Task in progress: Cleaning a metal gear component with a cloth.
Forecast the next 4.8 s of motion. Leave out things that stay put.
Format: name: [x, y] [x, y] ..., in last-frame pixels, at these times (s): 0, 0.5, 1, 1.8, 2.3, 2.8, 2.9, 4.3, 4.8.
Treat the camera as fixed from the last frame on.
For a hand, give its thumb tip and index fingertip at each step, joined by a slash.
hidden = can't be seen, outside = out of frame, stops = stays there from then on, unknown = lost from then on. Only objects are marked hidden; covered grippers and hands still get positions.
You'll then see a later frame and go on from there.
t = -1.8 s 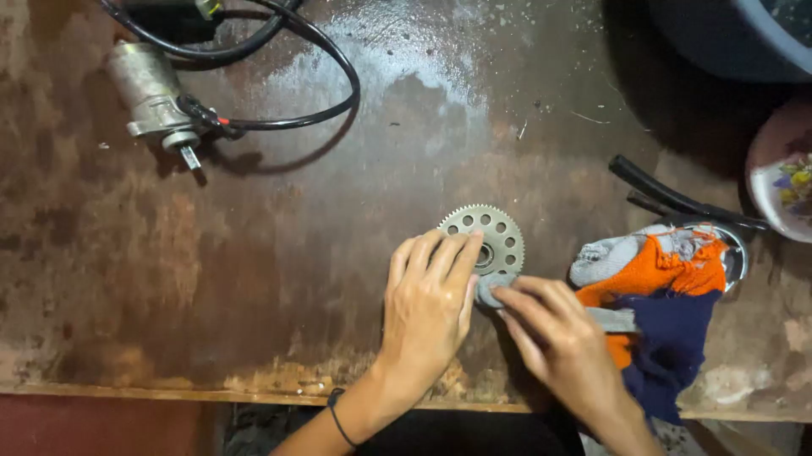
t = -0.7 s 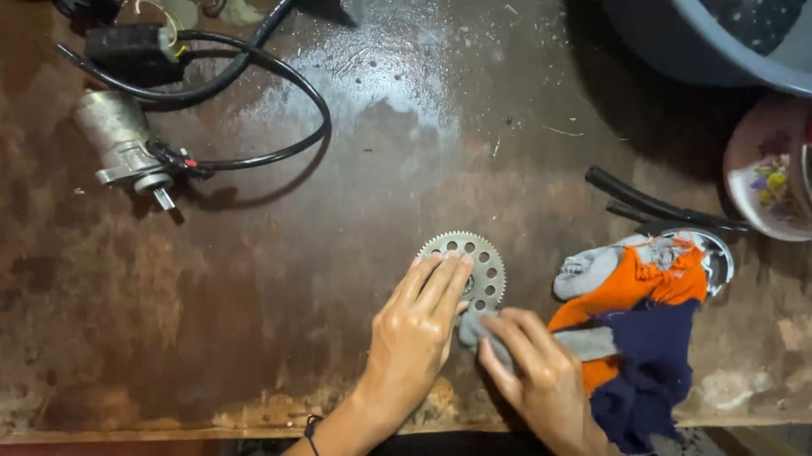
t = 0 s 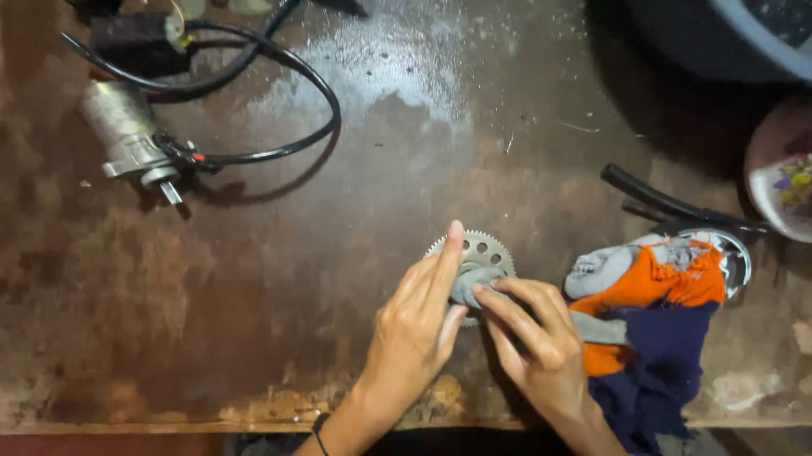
grey cloth strip: [488, 291] [548, 350] [522, 368] [485, 305] [485, 299] [483, 291] [481, 294] outside outside
orange, navy and grey sock rag: [647, 317] [647, 317] [647, 317] [647, 317] [647, 317] [647, 317] [647, 317] [647, 317] [652, 344]
left hand: [465, 308]/[454, 229] [540, 434]/[534, 306] [430, 387]/[450, 355] [420, 339]/[430, 303] [427, 359]/[436, 318] [449, 363]/[436, 295] [449, 364]/[440, 299] [447, 325]/[447, 291] [474, 344]/[468, 291]
right hand: [486, 312]/[482, 287] [569, 342]/[582, 304] [612, 329]/[613, 315] [448, 312]/[446, 270] [474, 316]/[488, 297] [459, 349]/[500, 284] [466, 345]/[497, 286] [661, 401]/[737, 384] unknown

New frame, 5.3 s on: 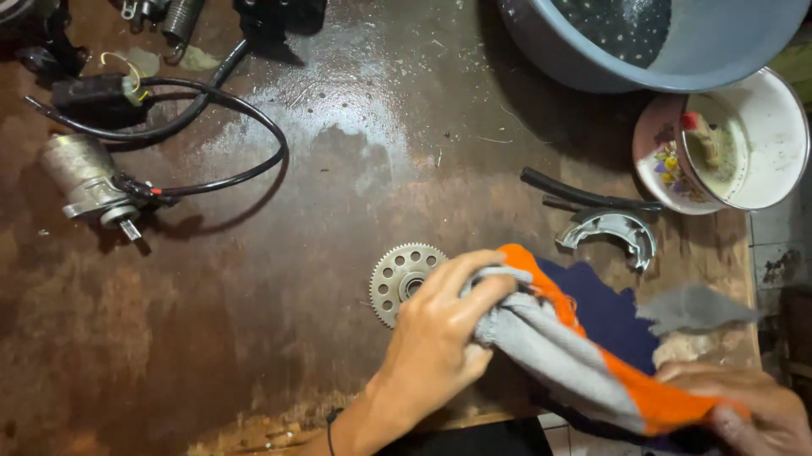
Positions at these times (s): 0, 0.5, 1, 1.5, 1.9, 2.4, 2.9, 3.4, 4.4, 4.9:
round metal gear with holes: [412, 288] [412, 288] [412, 288] [412, 288] [412, 288] [412, 288] [406, 292] [405, 300] [401, 306] [401, 306]
orange, navy and grey sock rag: [584, 345] [564, 338] [588, 356] [589, 324] [644, 357] [582, 322] [554, 313] [560, 311] [552, 308] [555, 315]
left hand: [490, 336]/[517, 281] [557, 346]/[546, 327] [576, 333]/[557, 289] [565, 344]/[573, 288] [474, 305]/[454, 254] [429, 339]/[375, 277] [410, 319]/[397, 275] [413, 324]/[407, 280] [372, 295]/[347, 249] [377, 294]/[355, 245]
right hand: [726, 390]/[699, 364] [620, 388]/[618, 348] [641, 405]/[641, 368] [627, 399]/[674, 304] [683, 372]/[661, 346] [523, 362]/[510, 333] [477, 335]/[471, 317] [466, 309]/[469, 294] [447, 331]/[449, 316] [460, 349]/[462, 323]

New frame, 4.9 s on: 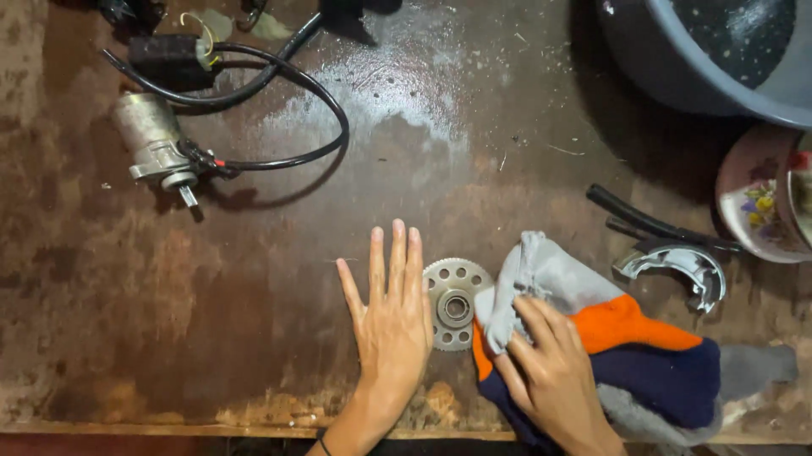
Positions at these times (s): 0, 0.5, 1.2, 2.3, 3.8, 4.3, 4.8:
orange, navy and grey sock rag: [603, 336] [607, 343] [607, 330] [607, 324] [608, 335] [601, 339] [571, 307]
left hand: [424, 285]/[411, 232] [470, 327]/[443, 286] [467, 325]/[450, 282] [464, 323]/[450, 280] [456, 318]/[447, 275] [439, 353]/[405, 258] [430, 344]/[403, 261]
right hand: [500, 353]/[505, 327] [509, 353]/[510, 331] [517, 326]/[521, 322] [518, 329]/[523, 329] [515, 355]/[516, 349] [487, 329]/[486, 301] [440, 320]/[442, 285]

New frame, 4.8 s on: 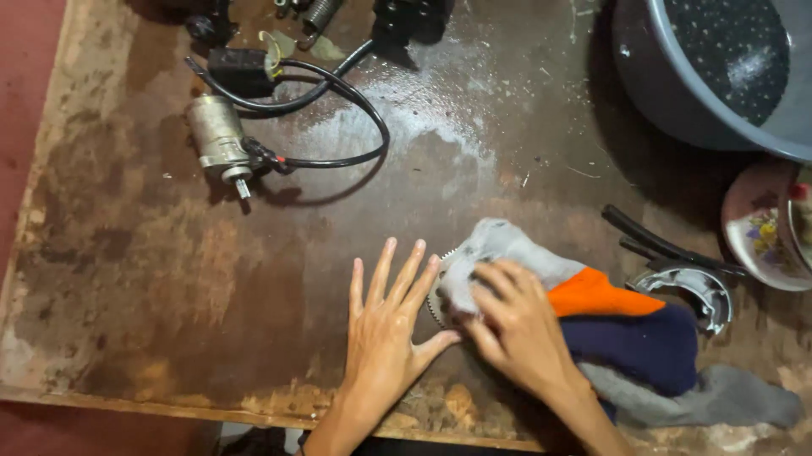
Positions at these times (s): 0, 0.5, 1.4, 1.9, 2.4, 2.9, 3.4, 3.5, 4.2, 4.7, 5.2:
round metal gear with holes: [467, 290] [467, 290] [480, 311] [486, 303] [490, 308] [486, 301] [480, 302] stops
orange, navy and grey sock rag: [586, 308] [582, 305] [590, 307] [593, 302] [672, 334] [599, 328] [604, 332] [605, 332] [616, 336] [606, 337] [608, 345]
left hand: [452, 339]/[434, 257] [453, 341]/[434, 260] [431, 323]/[418, 279] [422, 318]/[421, 288] [494, 336]/[495, 309] [488, 330]/[486, 309] [476, 327]/[479, 307] [471, 324]/[477, 304] [456, 327]/[475, 311] stops
right hand: [462, 317]/[465, 284] [463, 318]/[467, 291] [525, 320]/[523, 295] [483, 297]/[499, 288] [680, 308]/[651, 290] [523, 353]/[526, 327] [529, 360]/[527, 341] [529, 354]/[529, 337] [524, 354]/[527, 343] [518, 350]/[523, 338] [522, 365]/[523, 350]

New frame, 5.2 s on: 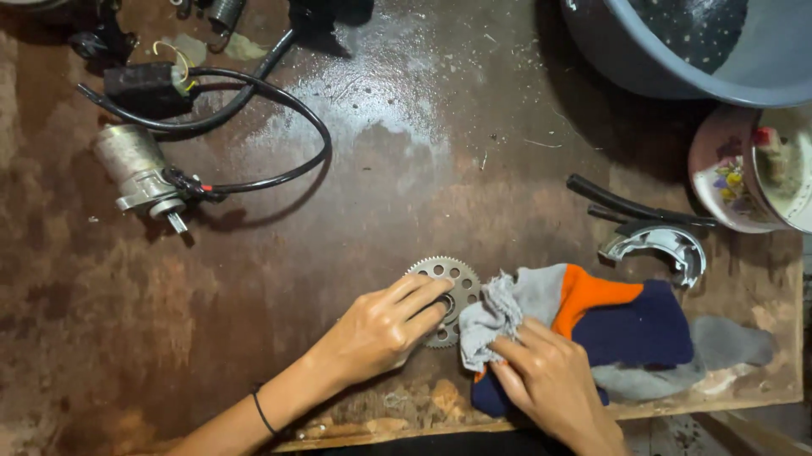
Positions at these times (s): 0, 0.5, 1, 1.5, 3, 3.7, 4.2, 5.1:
round metal gear with holes: [440, 301] [444, 303] [440, 295] [441, 298] [459, 300] [466, 288] [466, 283] [472, 285]
orange, navy and grey sock rag: [581, 320] [583, 311] [576, 312] [574, 315] [580, 323] [572, 315] [569, 310] [571, 317]
left hand: [422, 326]/[435, 308] [425, 328]/[438, 311] [429, 332]/[439, 306] [446, 328]/[442, 306] [426, 345]/[405, 300] [405, 324]/[392, 291] [423, 338]/[419, 304] [415, 320]/[411, 285]
right hand: [497, 351]/[497, 336] [501, 332]/[499, 314] [492, 349]/[487, 326] [503, 348]/[497, 325] [485, 336]/[496, 306] [488, 318]/[485, 287] [479, 316]/[482, 277] [485, 316]/[482, 263]

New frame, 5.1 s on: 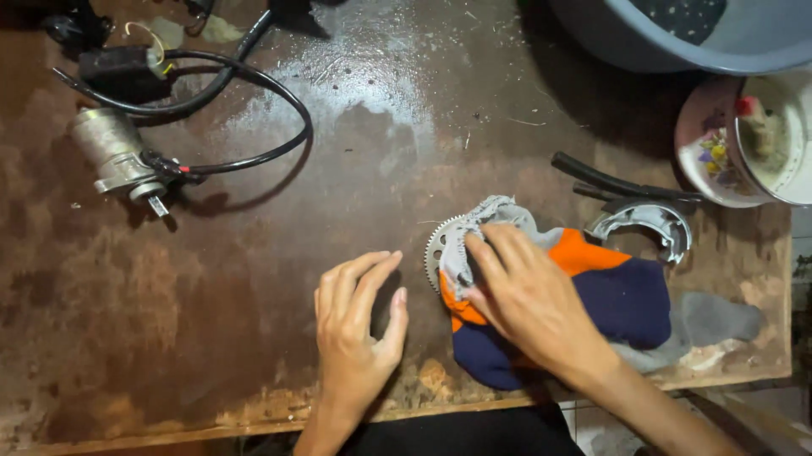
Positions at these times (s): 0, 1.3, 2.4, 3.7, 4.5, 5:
round metal gear with holes: [462, 258] [471, 254] [469, 245] [507, 241] [457, 266] [444, 273]
orange, navy and grey sock rag: [561, 289] [563, 294] [559, 297] [537, 303] [569, 288] [546, 285]
left hand: [404, 293]/[399, 257] [431, 290]/[426, 259] [429, 275]/[419, 236] [496, 380]/[478, 359] [379, 252]/[456, 240] [399, 270]/[444, 244]
right hand: [476, 290]/[472, 237] [460, 287]/[463, 230] [462, 301]/[474, 201] [556, 278]/[551, 238] [442, 357]/[445, 327] [564, 349]/[547, 323]

